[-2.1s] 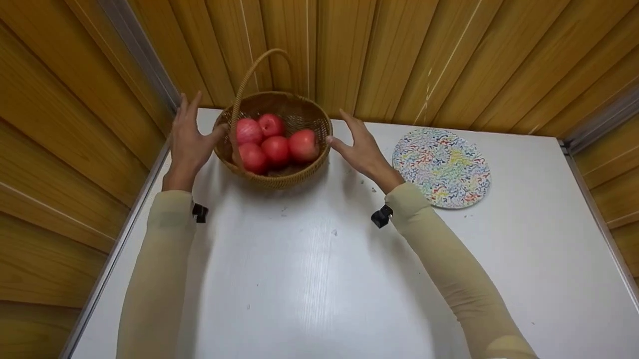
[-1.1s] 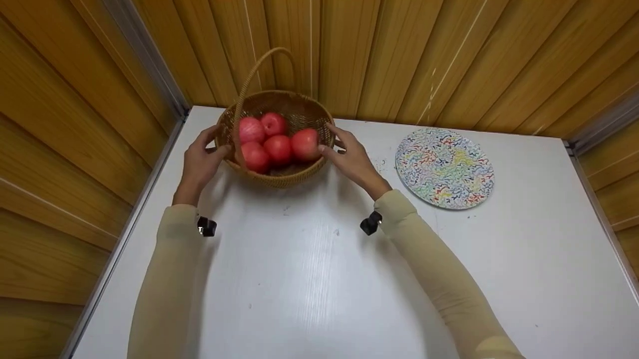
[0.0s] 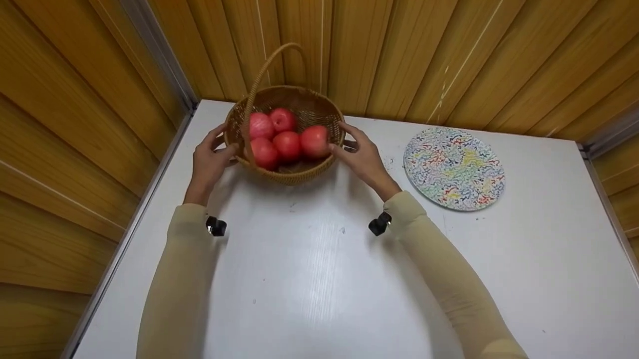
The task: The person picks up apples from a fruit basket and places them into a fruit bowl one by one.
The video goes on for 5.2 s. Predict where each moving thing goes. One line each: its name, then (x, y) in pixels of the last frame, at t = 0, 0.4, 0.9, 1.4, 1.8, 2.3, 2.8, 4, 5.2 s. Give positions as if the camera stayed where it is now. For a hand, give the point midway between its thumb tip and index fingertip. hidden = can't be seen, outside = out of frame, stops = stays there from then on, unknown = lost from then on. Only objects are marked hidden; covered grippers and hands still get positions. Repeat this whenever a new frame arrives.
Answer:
wicker basket with handle: (285, 135) (289, 136) (295, 136) (301, 137) (307, 137) (313, 137) (318, 137) (330, 138) (337, 138)
left hand: (238, 137) (243, 137) (249, 137) (255, 138) (261, 137) (267, 137) (272, 138) (285, 139) (294, 137)
right hand: (339, 137) (344, 138) (350, 139) (358, 139) (363, 139) (369, 141) (375, 141) (388, 141) (396, 147)

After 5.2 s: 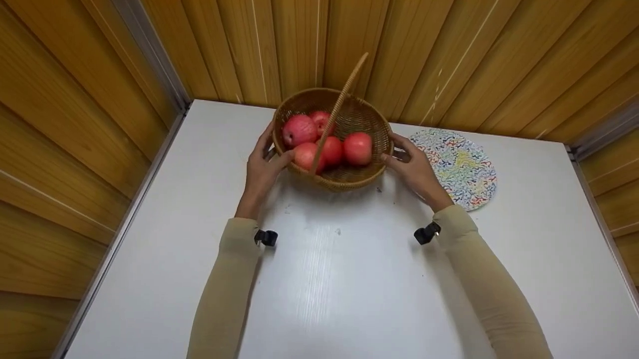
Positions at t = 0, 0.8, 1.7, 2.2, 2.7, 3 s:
red apple: (357, 149) (357, 149) (343, 140) (343, 139) (345, 132) (346, 125)
right hand: (391, 148) (376, 137) (355, 150) (356, 150) (356, 145) (361, 137)

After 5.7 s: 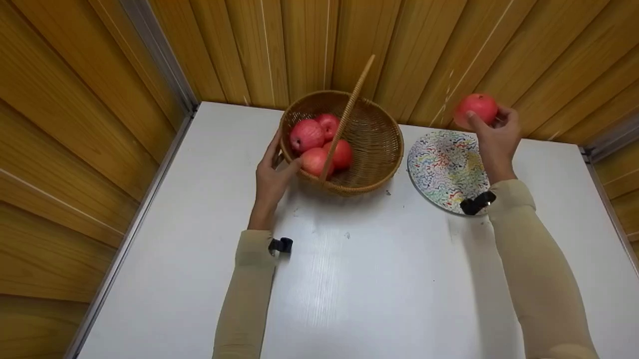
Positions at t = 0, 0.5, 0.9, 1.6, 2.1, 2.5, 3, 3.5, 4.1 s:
red apple: (476, 112) (473, 123) (468, 131) (464, 142) (464, 143) (463, 143) (463, 145) (457, 140) (457, 140)
right hand: (488, 112) (485, 123) (479, 131) (475, 140) (473, 144) (473, 145) (477, 142) (470, 129) (443, 117)

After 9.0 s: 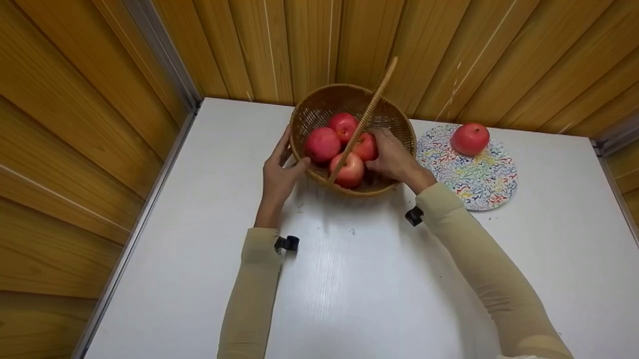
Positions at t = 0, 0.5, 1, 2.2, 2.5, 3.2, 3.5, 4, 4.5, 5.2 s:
red apple with yellow patch: (363, 147) (367, 142) (375, 135) (408, 116) (421, 113) (464, 112) (480, 113) (501, 122) (511, 135) (507, 153)
right hand: (371, 150) (373, 145) (379, 137) (417, 119) (431, 117) (473, 116) (488, 117) (510, 125) (523, 137) (517, 152)

